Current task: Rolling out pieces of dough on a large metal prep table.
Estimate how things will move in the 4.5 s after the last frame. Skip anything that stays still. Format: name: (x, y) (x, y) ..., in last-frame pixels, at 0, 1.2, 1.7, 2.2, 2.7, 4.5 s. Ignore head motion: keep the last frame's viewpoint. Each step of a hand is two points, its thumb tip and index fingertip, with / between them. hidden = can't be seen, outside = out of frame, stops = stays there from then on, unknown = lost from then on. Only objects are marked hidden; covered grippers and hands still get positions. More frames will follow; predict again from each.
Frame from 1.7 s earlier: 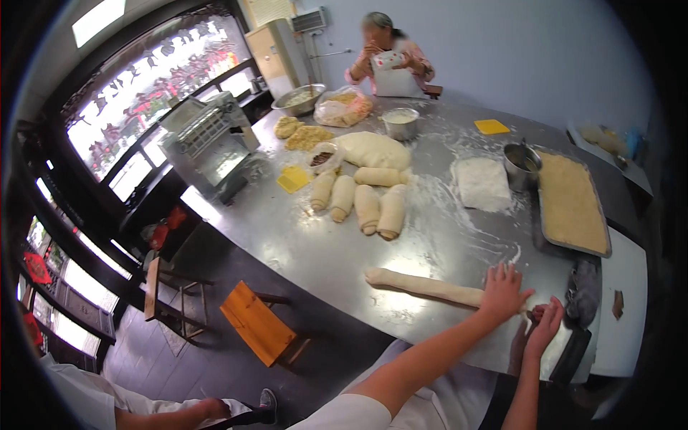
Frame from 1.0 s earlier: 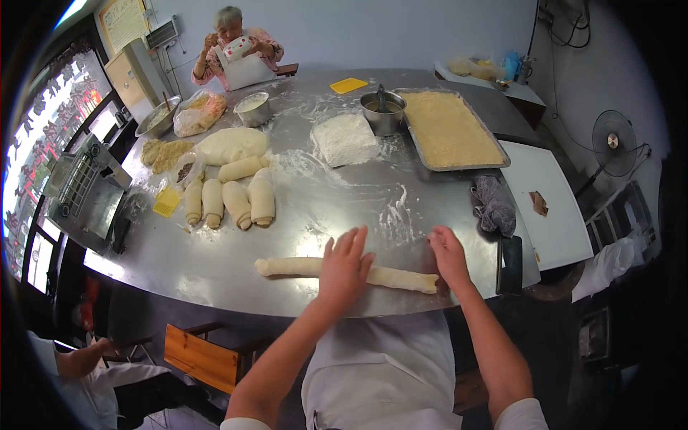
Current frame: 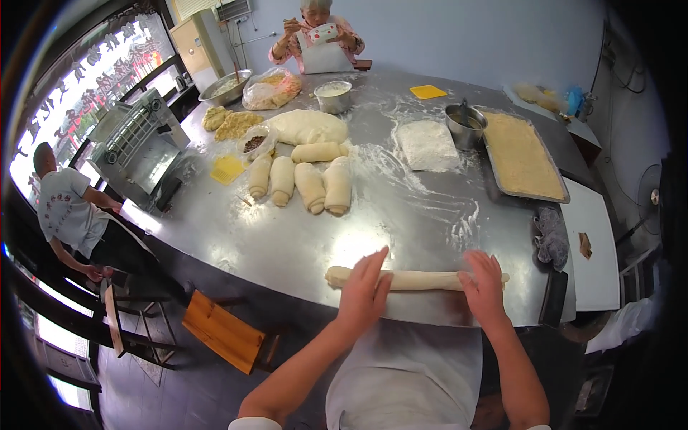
long dough log: (417, 281) (397, 271) (402, 265) (405, 270) (407, 267) (405, 258)
left hand: (394, 281)/(388, 252) (427, 290)/(421, 253) (453, 276)/(448, 262) (454, 287)/(460, 265) (452, 302)/(458, 290) (471, 286)/(469, 281)
right hand: (457, 284)/(466, 255) (463, 297)/(472, 265) (480, 280)/(486, 261) (490, 261)/(491, 254) (499, 254)/(494, 254) (507, 248)/(506, 246)

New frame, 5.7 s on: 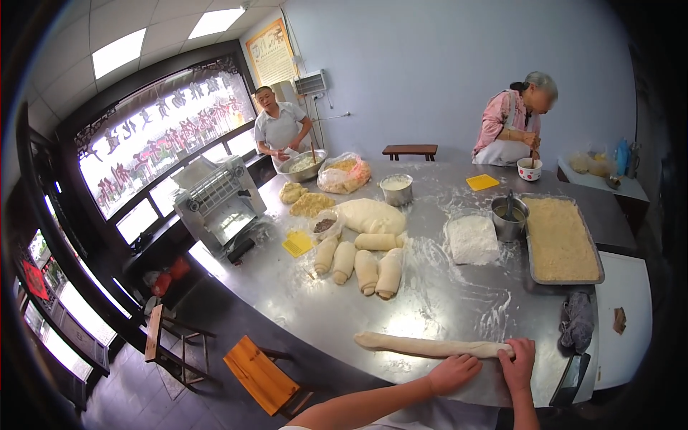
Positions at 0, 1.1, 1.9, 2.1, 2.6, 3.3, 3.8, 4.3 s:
left hand: (469, 375)/(477, 364) (460, 379)/(465, 376) (427, 385)/(441, 374) (388, 378)/(398, 366) (304, 315)/(296, 310) (310, 320)/(298, 311) (309, 316)/(299, 307) (311, 315)/(302, 309)
right hand: (502, 353)/(510, 345) (485, 365)/(499, 345) (532, 346)/(533, 345) (532, 344)/(535, 342) (532, 339)/(537, 339) (540, 331)/(545, 333) (539, 326)/(543, 328) (540, 326)/(545, 326)

